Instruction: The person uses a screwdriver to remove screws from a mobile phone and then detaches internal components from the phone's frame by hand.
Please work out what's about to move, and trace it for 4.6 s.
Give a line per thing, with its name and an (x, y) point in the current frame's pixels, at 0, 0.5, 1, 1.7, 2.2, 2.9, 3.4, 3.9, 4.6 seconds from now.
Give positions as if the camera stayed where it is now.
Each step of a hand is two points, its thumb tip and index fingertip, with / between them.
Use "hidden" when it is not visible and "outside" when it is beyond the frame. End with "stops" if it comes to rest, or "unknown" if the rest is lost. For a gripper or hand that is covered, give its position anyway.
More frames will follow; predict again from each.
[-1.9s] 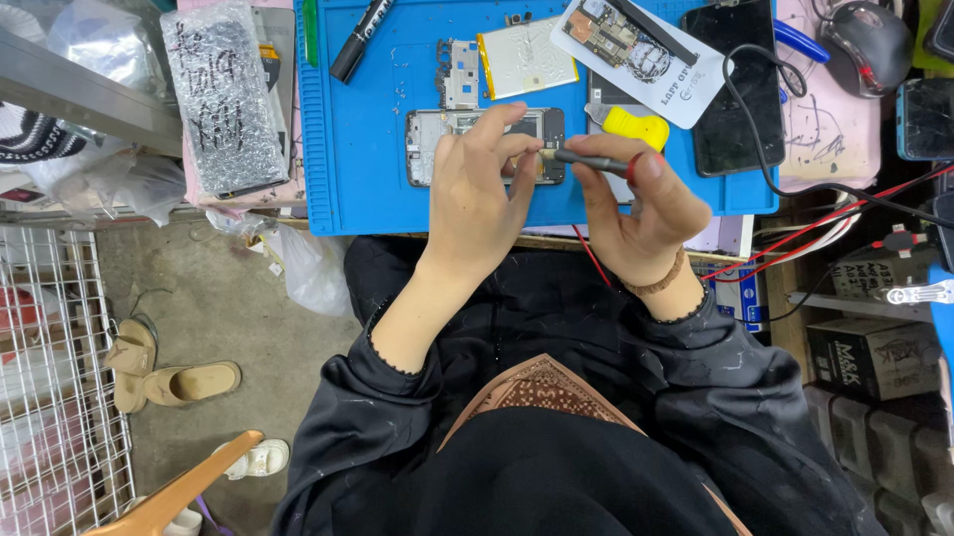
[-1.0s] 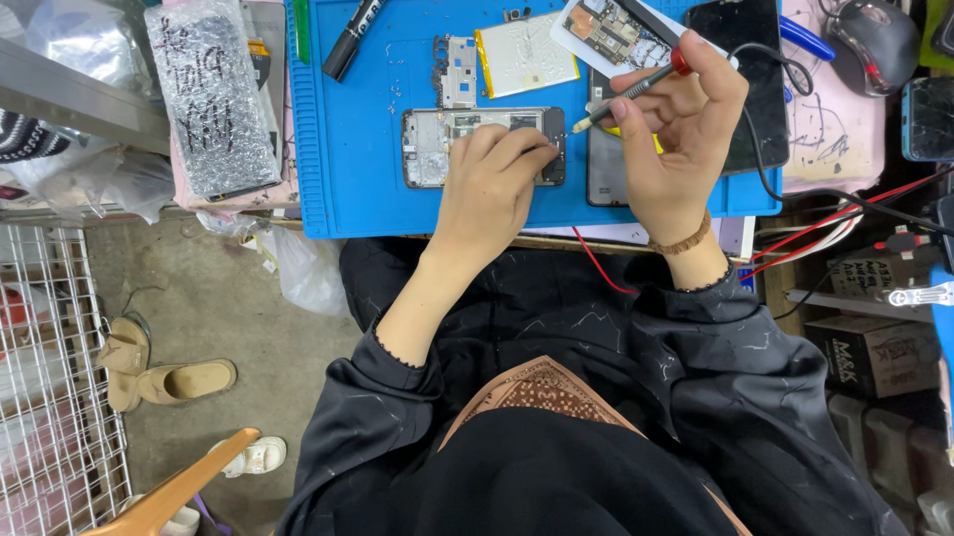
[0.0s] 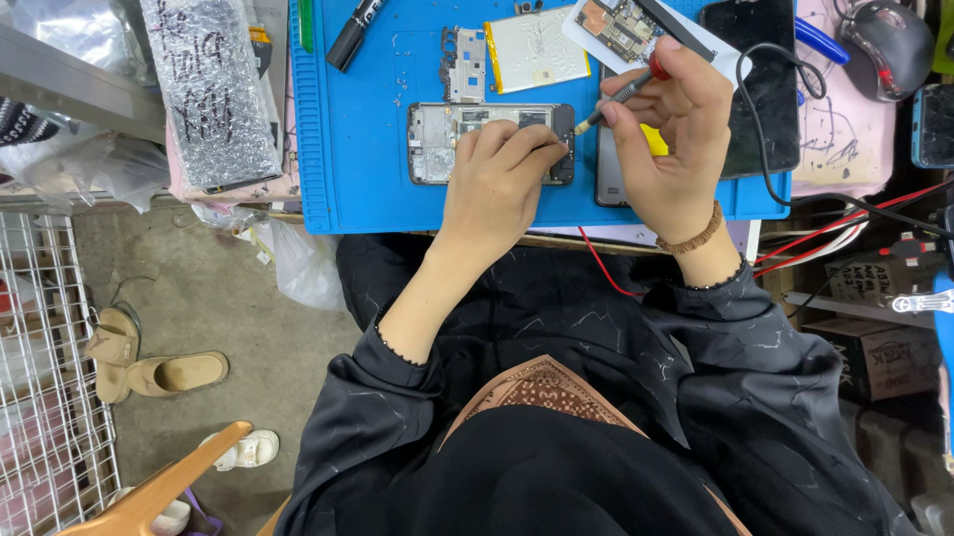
red-capped precision screwdriver: (620, 94) (622, 91) (619, 95) (597, 84) (584, 83) (576, 65) (580, 76) (583, 69) (668, 81)
left hand: (540, 173)/(560, 148) (539, 170)/(559, 148) (540, 171)/(560, 150) (538, 170)/(560, 145) (539, 166)/(555, 140) (350, 115)/(353, 94) (379, 102)/(377, 92) (387, 99)/(385, 94) (400, 82)/(388, 81)
right hand: (610, 107)/(665, 52) (615, 107)/(674, 52) (612, 107)/(668, 53) (586, 110)/(623, 48) (591, 96)/(603, 37) (561, 95)/(583, 33) (566, 100)/(581, 50) (560, 101)/(597, 20) (651, 96)/(731, 33)

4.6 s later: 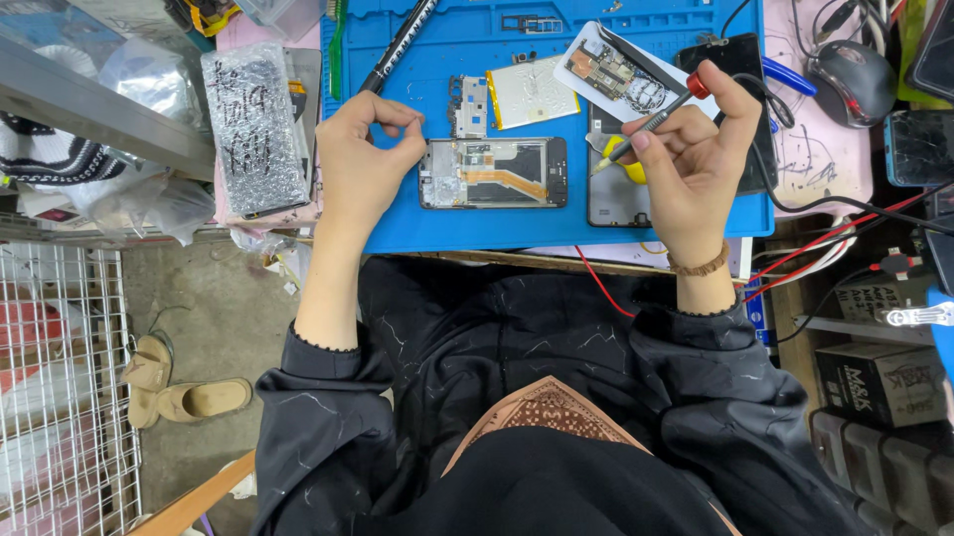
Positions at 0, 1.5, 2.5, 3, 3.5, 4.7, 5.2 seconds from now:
red-capped precision screwdriver: (653, 122) (648, 150) (695, 112) (633, 109) (625, 118) (631, 115) (606, 140)
left hand: (416, 126)/(405, 126) (524, 169)/(526, 140) (557, 199)/(554, 148) (570, 250)/(554, 168) (576, 247)/(554, 172) (573, 245)/(551, 177) (572, 230)/(548, 184)
right hand: (639, 134)/(704, 81) (635, 154)/(734, 130) (681, 122)/(789, 89) (621, 127)/(685, 76) (610, 129)/(669, 79) (617, 128)/(676, 76) (596, 154)/(645, 108)

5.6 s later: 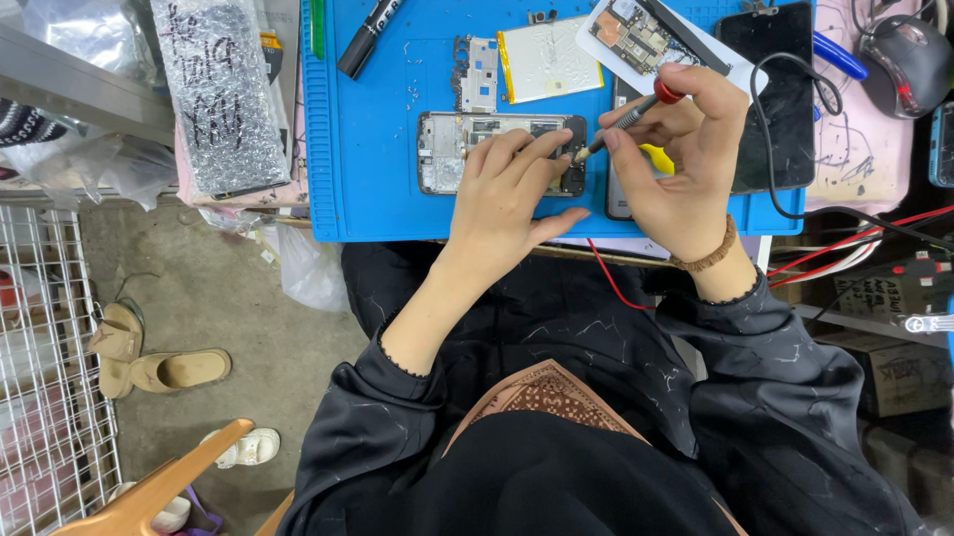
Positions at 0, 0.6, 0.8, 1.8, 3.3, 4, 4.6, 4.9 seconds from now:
red-capped precision screwdriver: (626, 119) (610, 128) (595, 121) (593, 128) (730, 145) (704, 124) (728, 79) (636, 104)
left hand: (582, 216)/(559, 164) (578, 205)/(562, 148) (576, 185)/(569, 134) (573, 180)/(572, 115) (539, 207)/(538, 111) (432, 109)/(396, 42) (395, 95)/(389, 73) (394, 91)/(388, 69)
right hand: (614, 138)/(670, 86) (581, 148)/(609, 100) (582, 146)/(613, 97) (598, 134)/(606, 102) (741, 141)/(824, 117) (701, 128)/(797, 85) (694, 93)/(703, 51) (643, 119)/(624, 85)

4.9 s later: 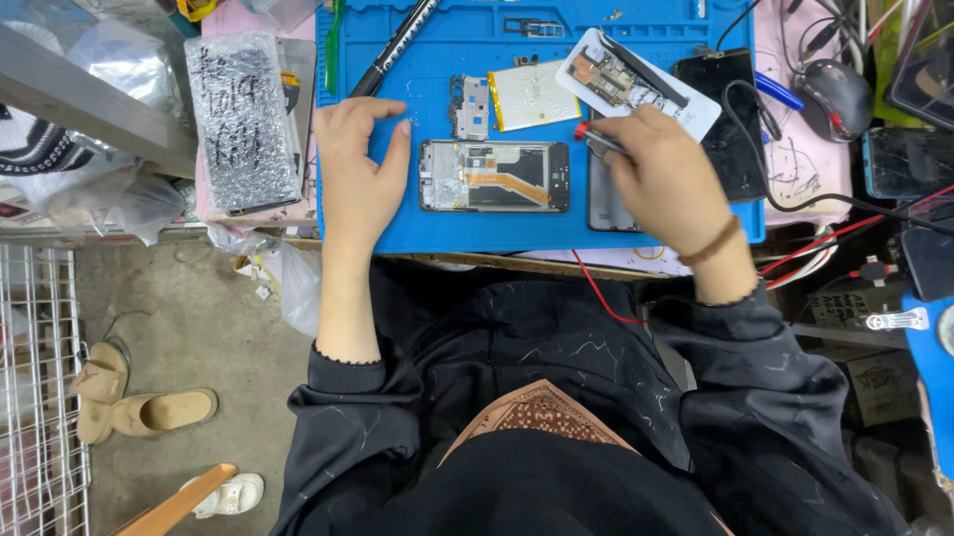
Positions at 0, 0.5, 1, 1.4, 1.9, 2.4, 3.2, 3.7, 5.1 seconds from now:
red-capped precision screwdriver: (610, 146) (584, 139) stops
phone motherboard with copper patch: (604, 76) (604, 76) (606, 86) (612, 56) (616, 94) (565, 166) (502, 153) (475, 132) (447, 178)
left hand: (404, 131)/(400, 113) (405, 134)/(401, 120) (409, 135)/(405, 122) (412, 138)/(407, 122) (421, 122)/(417, 108) (541, 179)/(538, 168) (474, 182)/(465, 162) (413, 188)/(412, 174) (434, 221)/(426, 209)
right hand: (616, 158)/(599, 131) (593, 116)/(591, 97) (579, 100)/(596, 76) (621, 48)/(611, 32) (647, 85)/(616, 82) (596, 167)/(580, 149) (532, 155)/(534, 112) (492, 123)/(486, 100) (457, 152)/(445, 138)

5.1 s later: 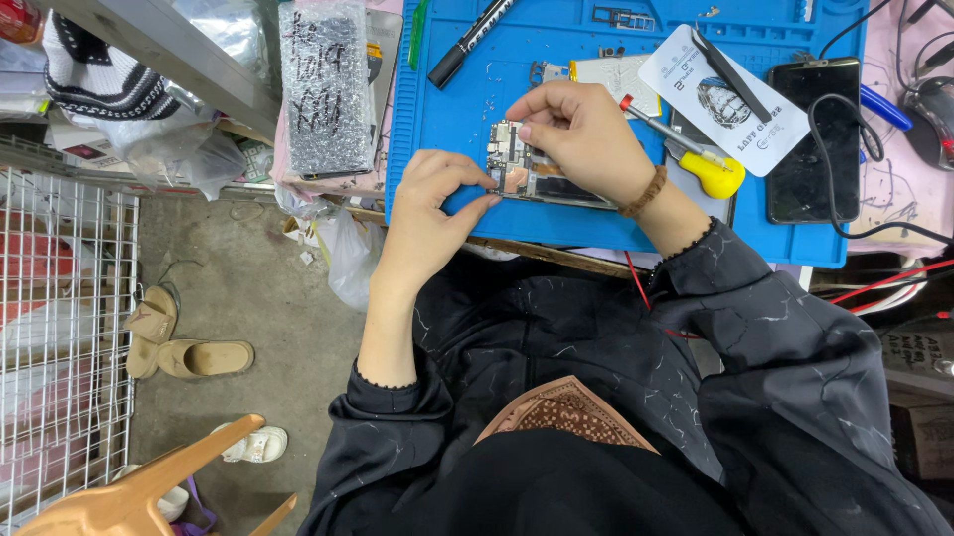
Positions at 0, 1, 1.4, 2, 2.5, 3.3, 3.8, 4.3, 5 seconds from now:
opened phone frame with orange ribbon cable: (562, 168) (562, 168) (562, 168) (562, 168) (562, 168) (559, 169) (579, 154) (601, 258) (610, 294)
phone motherboard with copper patch: (511, 158) (512, 162) (513, 161) (515, 162) (512, 161) (513, 158) (555, 115) (601, 240) (601, 258)
left hand: (493, 200)/(487, 187) (498, 203)/(508, 170) (499, 206)/(511, 170) (498, 208)/(511, 174) (506, 209)/(511, 173) (510, 203)/(497, 154) (535, 152)/(538, 127) (589, 252)/(596, 223) (594, 273)/(619, 222)
right hand: (524, 132)/(513, 117) (519, 155)/(514, 126) (555, 121)/(538, 109) (557, 134)/(531, 129) (527, 141)/(529, 132) (530, 135)/(518, 121) (599, 108)/(591, 68) (648, 232)/(645, 219) (643, 250)/(653, 228)

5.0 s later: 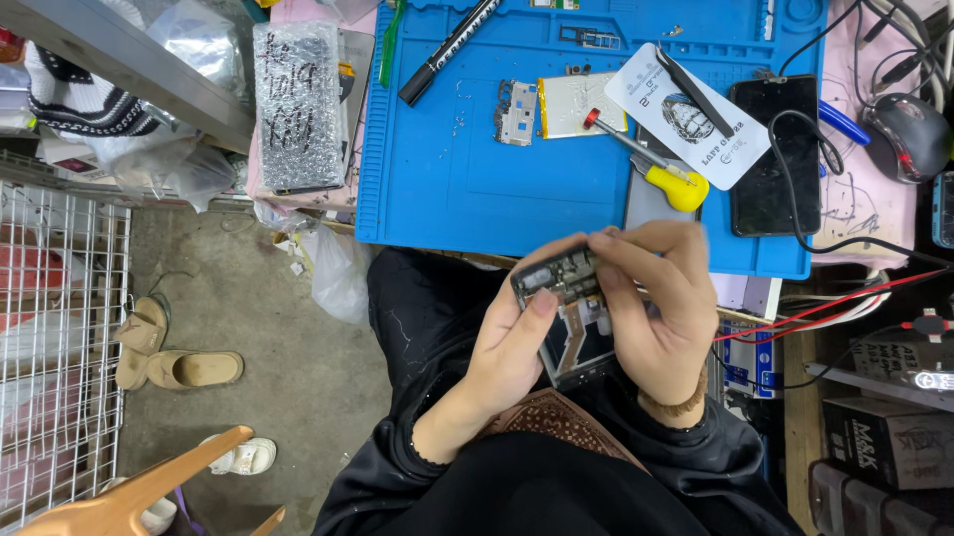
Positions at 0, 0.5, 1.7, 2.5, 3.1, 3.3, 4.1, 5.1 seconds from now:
opened phone frame with orange ribbon cable: (569, 313) (561, 315) (572, 333) (579, 334) (584, 328) (579, 325) (568, 330) (570, 328)
phone motherboard with copper patch: (556, 278) (553, 283) (569, 295) (580, 316) (591, 293) (584, 288) (568, 298) (570, 315)
left hand: (548, 294)/(575, 241) (584, 336)/(561, 239) (584, 331)/(584, 255) (573, 329)/(591, 284) (562, 311)/(584, 276) (563, 306)/(580, 276) (551, 320)/(558, 280) (558, 336)/(558, 292)
right hand: (598, 269)/(605, 248) (615, 300)/(616, 290) (612, 287)/(614, 273) (613, 309)/(623, 281) (633, 288)/(638, 273) (624, 285)/(628, 270) (622, 315)/(619, 277) (619, 312)/(624, 282)

